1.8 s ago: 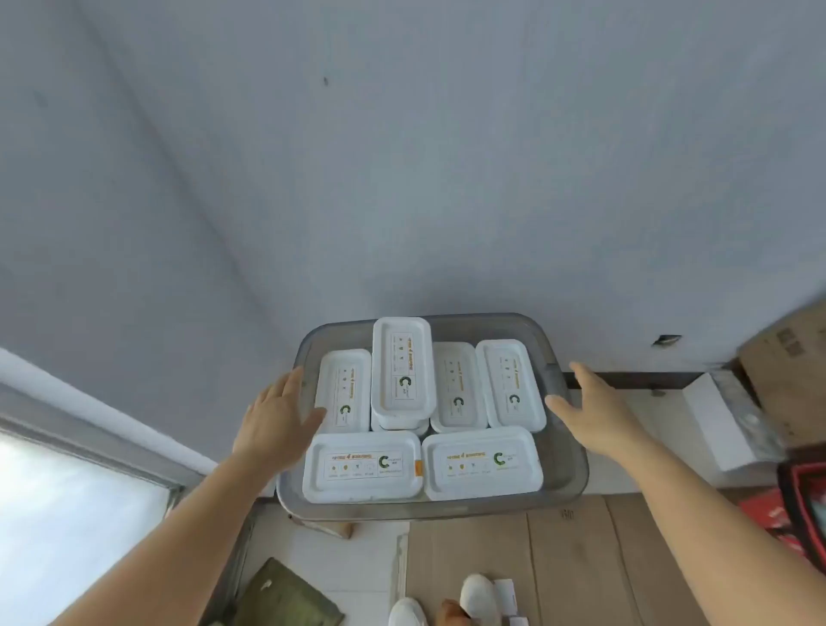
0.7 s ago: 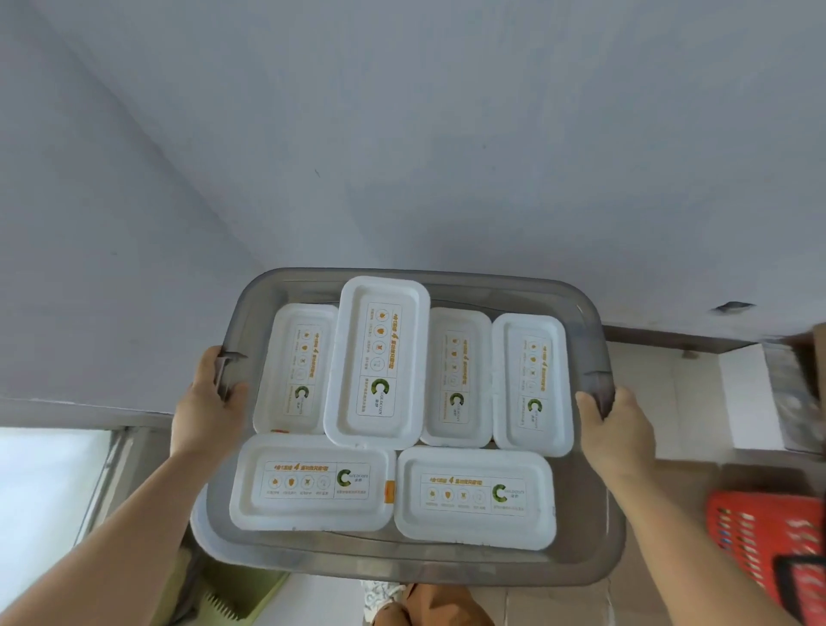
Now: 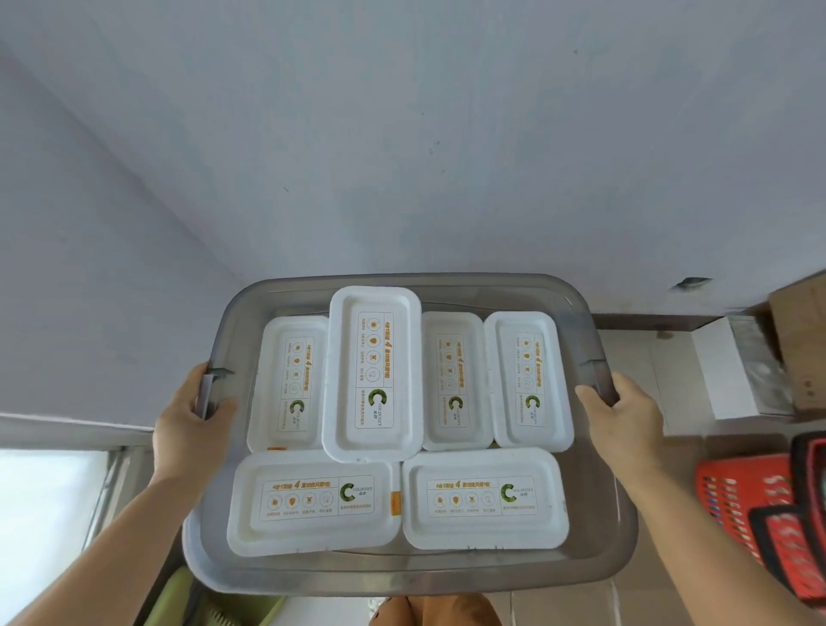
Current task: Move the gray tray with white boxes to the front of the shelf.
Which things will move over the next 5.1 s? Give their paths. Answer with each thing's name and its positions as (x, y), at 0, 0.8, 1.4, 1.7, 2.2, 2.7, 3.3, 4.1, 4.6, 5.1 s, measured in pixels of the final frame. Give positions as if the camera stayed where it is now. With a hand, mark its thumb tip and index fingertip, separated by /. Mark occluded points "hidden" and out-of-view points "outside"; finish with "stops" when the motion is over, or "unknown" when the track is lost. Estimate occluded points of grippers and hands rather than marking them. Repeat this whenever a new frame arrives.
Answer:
gray translucent tray: (410, 428) (528, 582) outside outside outside outside outside outside outside outside
white box with yellow label: (374, 374) (533, 501) outside outside outside hidden hidden hidden outside outside
white box with yellow label: (315, 502) (366, 587) outside outside outside outside outside outside outside outside
white box with yellow label: (485, 499) outside outside outside outside outside outside outside outside outside
left hand: (227, 400)/(219, 366) (342, 403)/(360, 369) (680, 565)/(724, 543) outside outside outside outside outside outside outside
right hand: (585, 386)/(595, 406) outside outside unknown

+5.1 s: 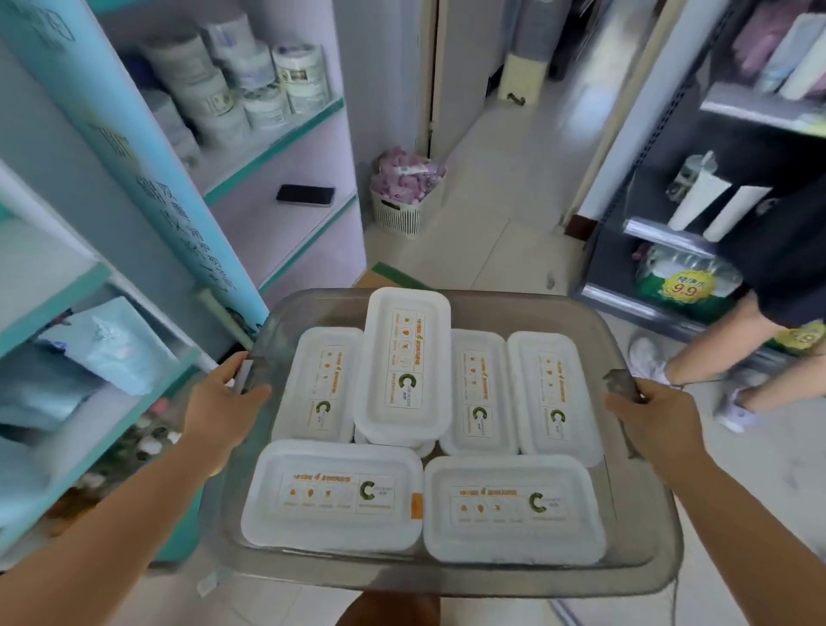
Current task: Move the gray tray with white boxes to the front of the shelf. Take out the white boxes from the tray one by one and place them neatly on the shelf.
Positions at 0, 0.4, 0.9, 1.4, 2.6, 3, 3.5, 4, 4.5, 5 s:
gray translucent tray: (441, 439) (398, 329) (383, 275) (392, 255) (388, 250) (385, 262) stops
white box with yellow label: (404, 368) (363, 275) (341, 242) (352, 241) (347, 240) (349, 231) (349, 231) (349, 231) (351, 229) (320, 194)
white box with yellow label: (333, 497) (316, 374) (340, 325) (384, 306) stops
white box with yellow label: (514, 509) (456, 359) (440, 268) (442, 231) stops
left hand: (264, 381)/(248, 352) (242, 301)/(231, 284) (250, 284)/(224, 278) (293, 304)/(260, 300) (305, 300)/(271, 302) (307, 251)/(265, 233) (307, 217)/(286, 187) (316, 213)/(305, 194) (315, 211)/(307, 199) (280, 189)/(260, 175)
right hand: (614, 394)/(612, 388) (528, 275)/(530, 281) (465, 208)/(471, 212) (434, 186)/(435, 188) (422, 189)/(423, 185) (406, 184)/(402, 156) (393, 203)/(400, 175) (376, 230)/(395, 218) (374, 238)/(387, 233) (361, 192)/(375, 176)

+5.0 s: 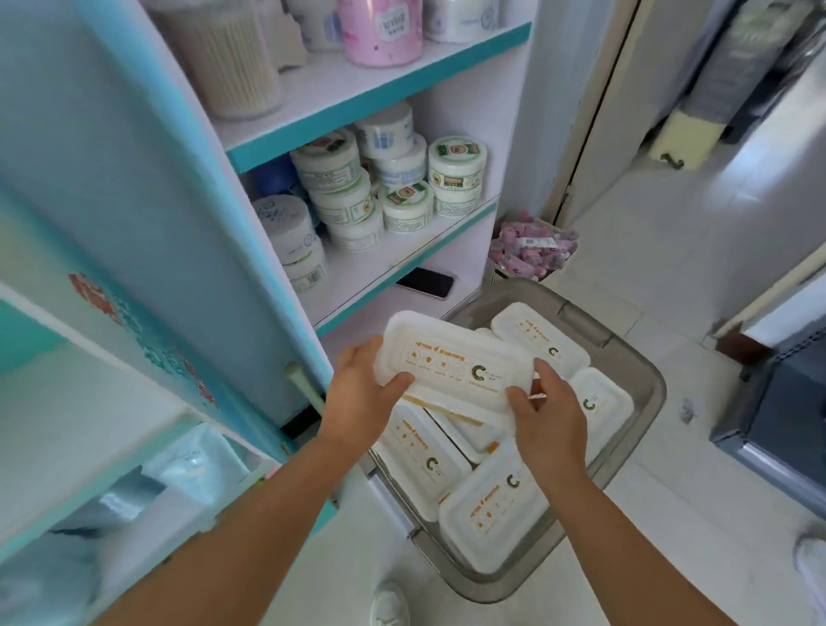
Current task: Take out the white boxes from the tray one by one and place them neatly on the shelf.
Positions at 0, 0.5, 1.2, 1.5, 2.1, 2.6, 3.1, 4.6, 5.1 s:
white box with yellow label: (456, 369) (343, 419) hidden hidden outside outside outside hidden hidden
left hand: (409, 368)/(389, 337) (261, 478)/(199, 432) unknown
right hand: (512, 383)/(532, 355) (442, 386)/(429, 346) unknown

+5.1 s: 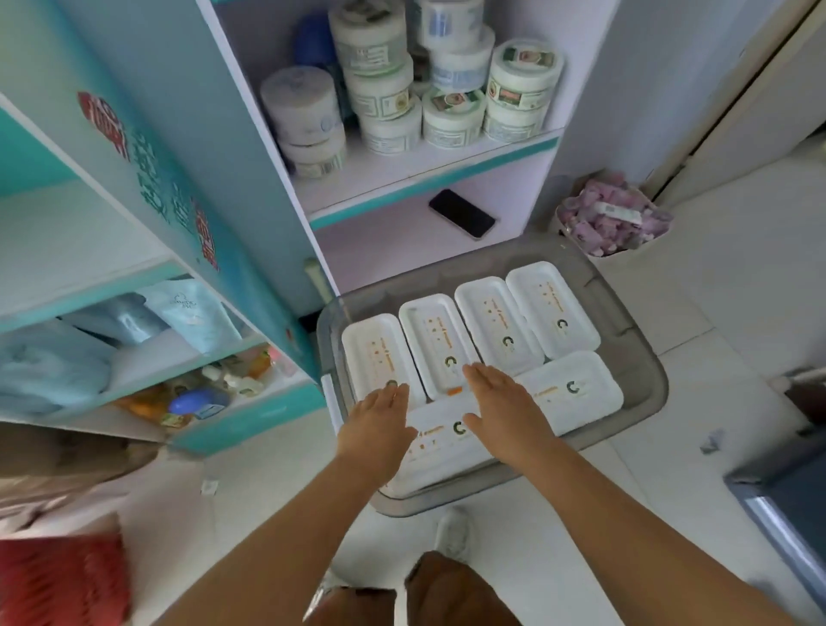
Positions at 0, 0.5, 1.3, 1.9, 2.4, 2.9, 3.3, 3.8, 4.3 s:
white box with yellow label: (436, 443) (437, 446) (384, 383) outside outside outside outside outside outside
left hand: (415, 420)/(404, 374) (394, 435)/(393, 412) (289, 384)/(284, 366) outside unknown
right hand: (462, 407)/(464, 357) (484, 429)/(473, 388) (450, 345)/(442, 313) outside unknown

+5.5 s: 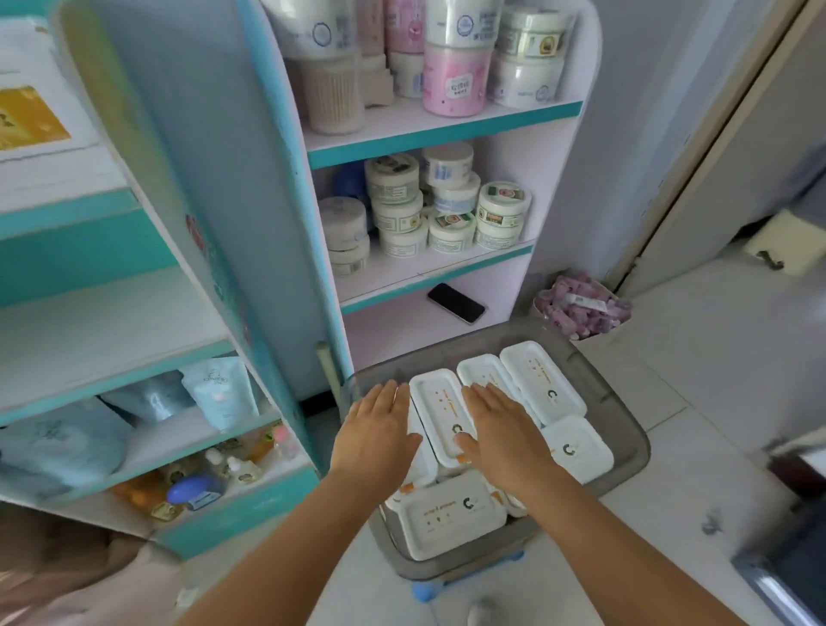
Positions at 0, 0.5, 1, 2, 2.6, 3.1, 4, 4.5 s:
white box with yellow label: (570, 456) (570, 456) (558, 452) (360, 427) outside outside outside outside
left hand: (423, 417)/(405, 366) (526, 454)/(504, 417) (513, 478)/(496, 435) (270, 448)/(248, 407) outside outside outside outside
right hand: (454, 425)/(463, 376) (565, 438)/(563, 403) (604, 447)/(575, 405) (434, 387)/(413, 347) outside outside outside outside

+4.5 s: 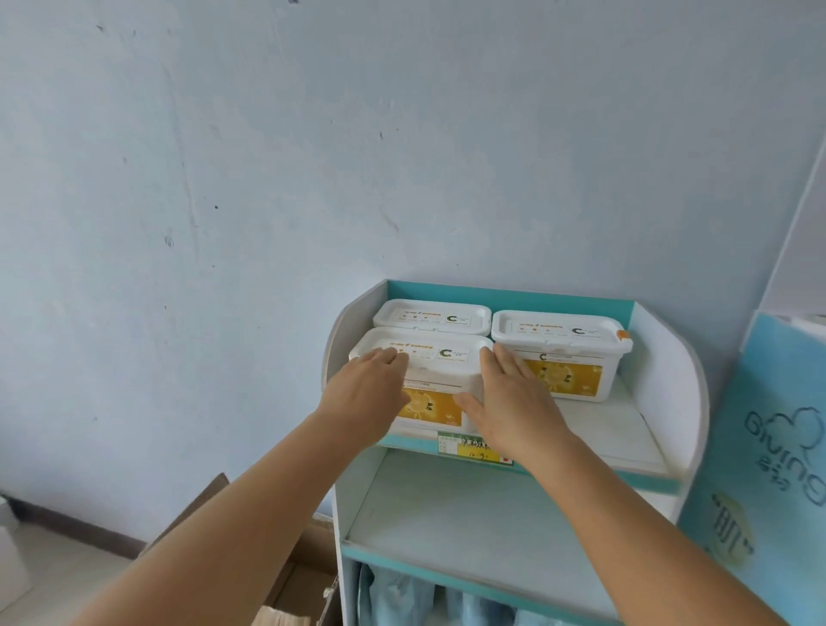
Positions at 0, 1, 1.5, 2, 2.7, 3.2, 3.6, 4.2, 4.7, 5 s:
white box with yellow label: outside outside outside outside outside outside outside outside (595, 401) (574, 385)
left hand: (409, 383)/(408, 357) outside outside outside outside outside outside outside/(655, 464) (565, 416)/(499, 373) (545, 385)/(493, 365)
right hand: (457, 385)/(481, 344) outside outside outside outside outside outside outside (715, 396)/(691, 371) (680, 359)/(658, 353)

